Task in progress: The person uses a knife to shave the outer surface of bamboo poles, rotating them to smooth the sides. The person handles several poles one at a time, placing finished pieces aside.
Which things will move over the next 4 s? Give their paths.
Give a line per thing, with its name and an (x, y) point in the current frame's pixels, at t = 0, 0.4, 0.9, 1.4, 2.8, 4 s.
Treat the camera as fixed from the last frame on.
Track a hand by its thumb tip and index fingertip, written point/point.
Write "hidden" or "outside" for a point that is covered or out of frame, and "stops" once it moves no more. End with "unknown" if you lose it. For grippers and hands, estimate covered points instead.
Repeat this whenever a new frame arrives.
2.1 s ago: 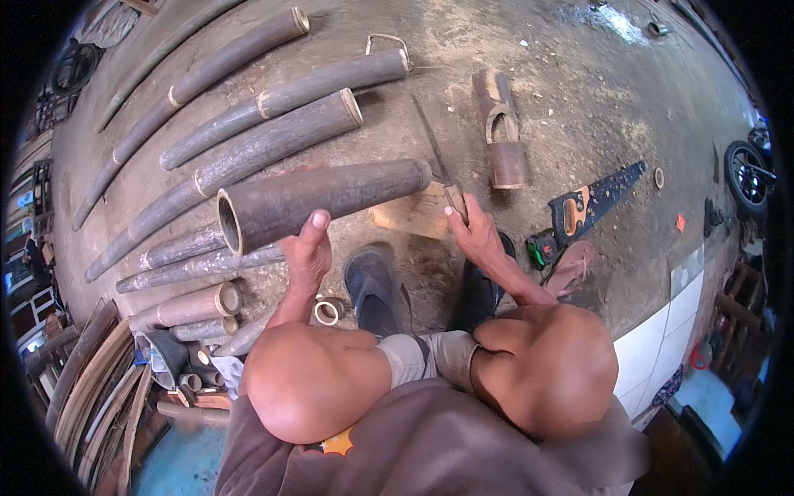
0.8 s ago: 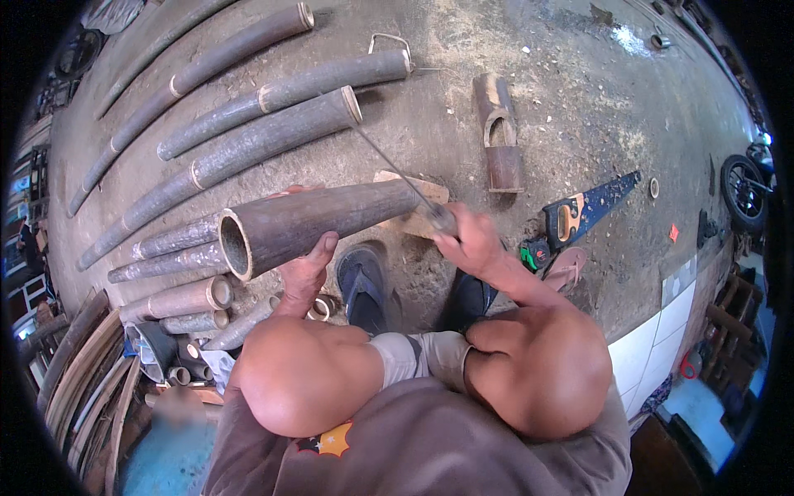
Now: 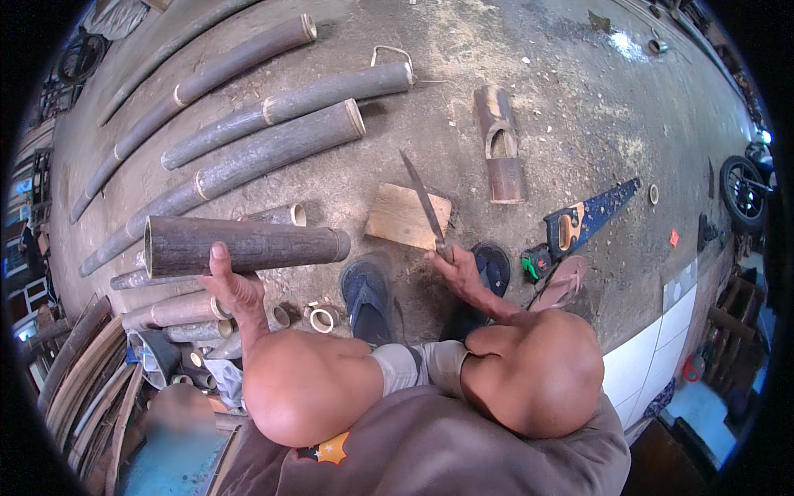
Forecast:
short dark bamboo tube: (246, 246) (254, 231) (339, 243) (355, 230) (310, 185) (308, 205)
long-bladed knife: (426, 205) (433, 200) (453, 182) (447, 107) (406, 151) (403, 159)
flat wooden block: (408, 216) (406, 219) (406, 219) (399, 175) stops
left hand: (219, 244)/(205, 222) (224, 234)/(213, 211) (339, 208)/(337, 201) (365, 185)/(356, 179) (306, 197)/(261, 154) (306, 232)/(263, 181)
right hand: (432, 255)/(435, 253) (431, 247)/(435, 244) (444, 224)/(446, 224) (445, 152)/(450, 153) (433, 209)/(444, 188) (433, 211)/(445, 207)

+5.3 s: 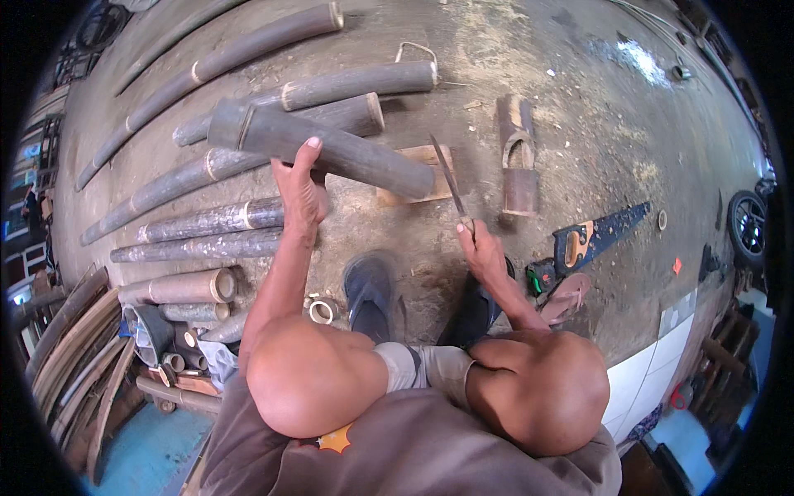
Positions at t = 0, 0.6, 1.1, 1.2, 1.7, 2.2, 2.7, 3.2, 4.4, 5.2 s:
long-bladed knife: (452, 186) (425, 166) (431, 128) (434, 171) (438, 152) (438, 140) (446, 137) (436, 188) (468, 139) (513, 133)
left hand: (314, 141)/(291, 124) (304, 131)/(287, 124) (306, 135)/(288, 134) (311, 132)/(291, 131) (307, 149)/(291, 142) (302, 142)/(289, 130) (299, 150)/(294, 138) (305, 137)/(283, 129) (285, 141)/(272, 133) (287, 151)/(275, 142)
right hand: (459, 228)/(469, 231) (436, 206)/(449, 195) (443, 199)/(459, 190) (444, 199)/(461, 196) (450, 201)/(465, 200) (448, 197)/(461, 189) (455, 211)/(466, 197) (453, 208)/(467, 201) (454, 214)/(467, 197) (472, 190)/(484, 179)

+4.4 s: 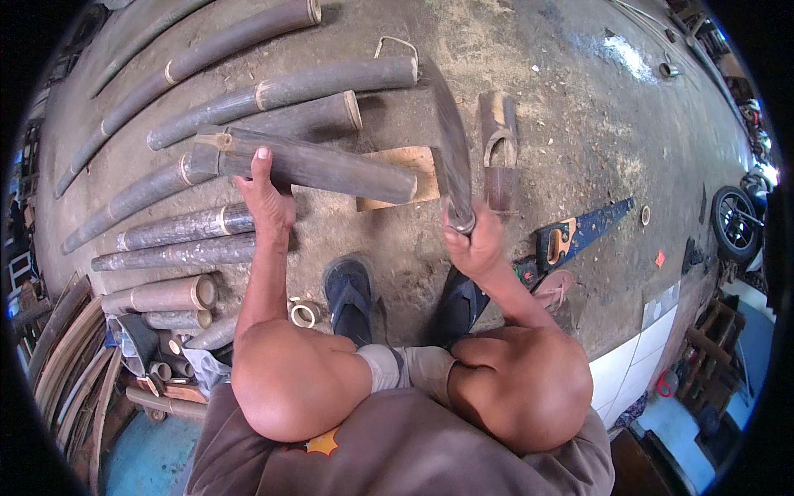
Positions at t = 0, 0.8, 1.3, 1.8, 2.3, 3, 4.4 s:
long-bladed knife: (453, 146) (500, 138) (414, 140) (413, 133) (420, 170) (435, 138) (414, 169)
left hand: (262, 148)/(248, 138) (264, 159)/(252, 147) (257, 150)/(237, 145) (256, 153)/(239, 150) (260, 148)/(244, 152) (256, 145)/(244, 134) (245, 152)/(242, 140)
right hand: (438, 225)/(451, 206) (456, 197)/(468, 185) (430, 205)/(445, 188) (431, 212)/(445, 198) (430, 208)/(446, 208) (430, 205)/(445, 187) (428, 216)/(442, 210)

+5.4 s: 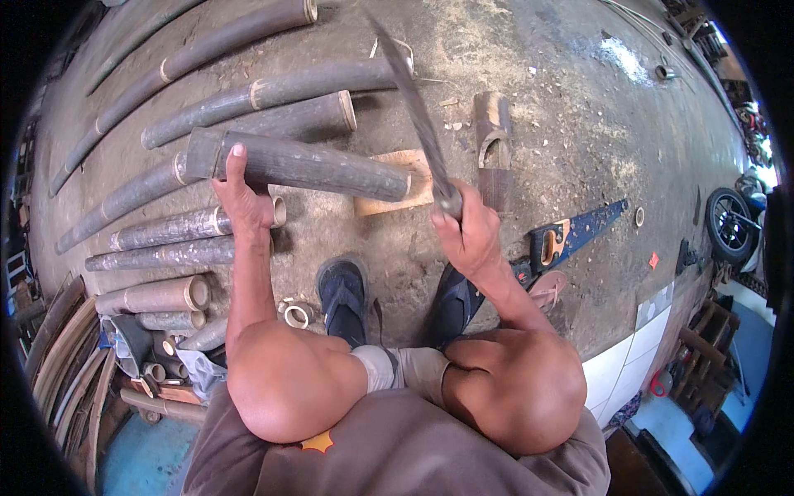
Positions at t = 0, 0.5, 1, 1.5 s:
long-bladed knife: (419, 122) (421, 185) (420, 182) (417, 144)
left hand: (239, 147)/(231, 134) (244, 147)/(233, 134) (232, 151)/(229, 139) (225, 179)/(230, 160)
right hand: (427, 212)/(443, 187) (428, 213)/(441, 211) (428, 214)/(440, 213) (423, 214)/(433, 206)

